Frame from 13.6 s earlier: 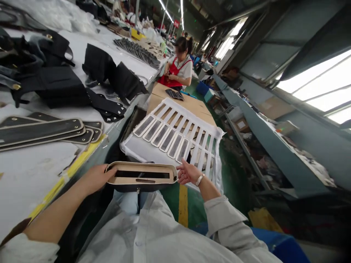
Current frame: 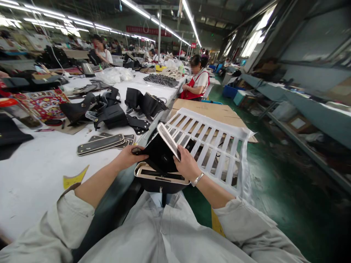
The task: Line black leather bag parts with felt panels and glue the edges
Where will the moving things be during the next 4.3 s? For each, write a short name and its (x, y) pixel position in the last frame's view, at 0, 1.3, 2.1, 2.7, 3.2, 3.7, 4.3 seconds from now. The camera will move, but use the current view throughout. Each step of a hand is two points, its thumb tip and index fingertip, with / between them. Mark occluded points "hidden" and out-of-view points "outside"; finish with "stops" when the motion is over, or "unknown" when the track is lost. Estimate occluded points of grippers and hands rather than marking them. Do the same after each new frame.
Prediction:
black lining insert with cream-edged grey felt panel: (162, 149) (154, 174) (155, 173) (165, 175) stops
left hand: (149, 157)/(146, 154) (140, 175)/(141, 169) (142, 169)/(141, 162) (156, 191)/(160, 174) (169, 192)/(181, 175) (168, 192)/(181, 178) (169, 195)/(175, 176)
right hand: (175, 157)/(177, 146) (168, 185)/(159, 168) (170, 184)/(159, 169) (188, 166)/(191, 164) unknown

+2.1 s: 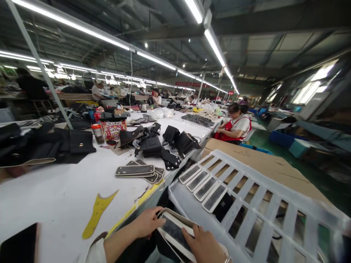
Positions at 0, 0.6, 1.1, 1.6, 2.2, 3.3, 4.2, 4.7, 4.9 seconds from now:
black lining insert with cream-edged grey felt panel: (177, 233) (188, 243) (188, 240) (188, 241) (189, 241) (190, 240) (192, 243) (186, 239) (184, 239)
left hand: (163, 221)/(164, 209) outside/(183, 239) outside/(212, 256) outside/(211, 262) outside/(204, 255) (162, 212)/(163, 204) (164, 215)/(156, 226) (163, 219)/(153, 226) (162, 219)/(153, 225)
right hand: outside/(182, 229) (226, 246)/(230, 244) unknown

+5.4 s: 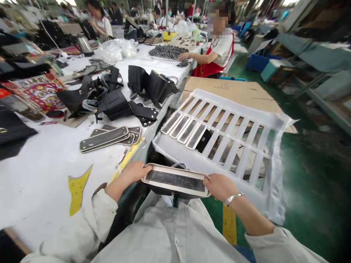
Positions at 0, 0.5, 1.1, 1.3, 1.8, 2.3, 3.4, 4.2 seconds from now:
right hand: (207, 178)/(210, 187) (173, 182)/(175, 182) (208, 182)/(214, 192) (211, 186)/(211, 193) (214, 190)/(212, 194) (210, 185)/(211, 194) stops

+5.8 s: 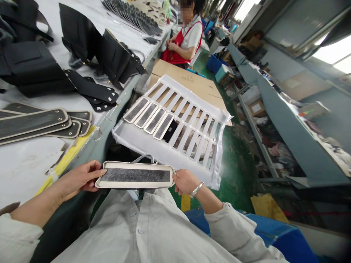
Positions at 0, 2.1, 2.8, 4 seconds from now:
left hand: (107, 170)/(99, 174) (108, 169)/(99, 174) (109, 169)/(99, 173) (128, 167)/(132, 164)
right hand: (172, 178)/(175, 190) (168, 175)/(173, 185) (166, 176)/(177, 185) (167, 169)/(165, 171)

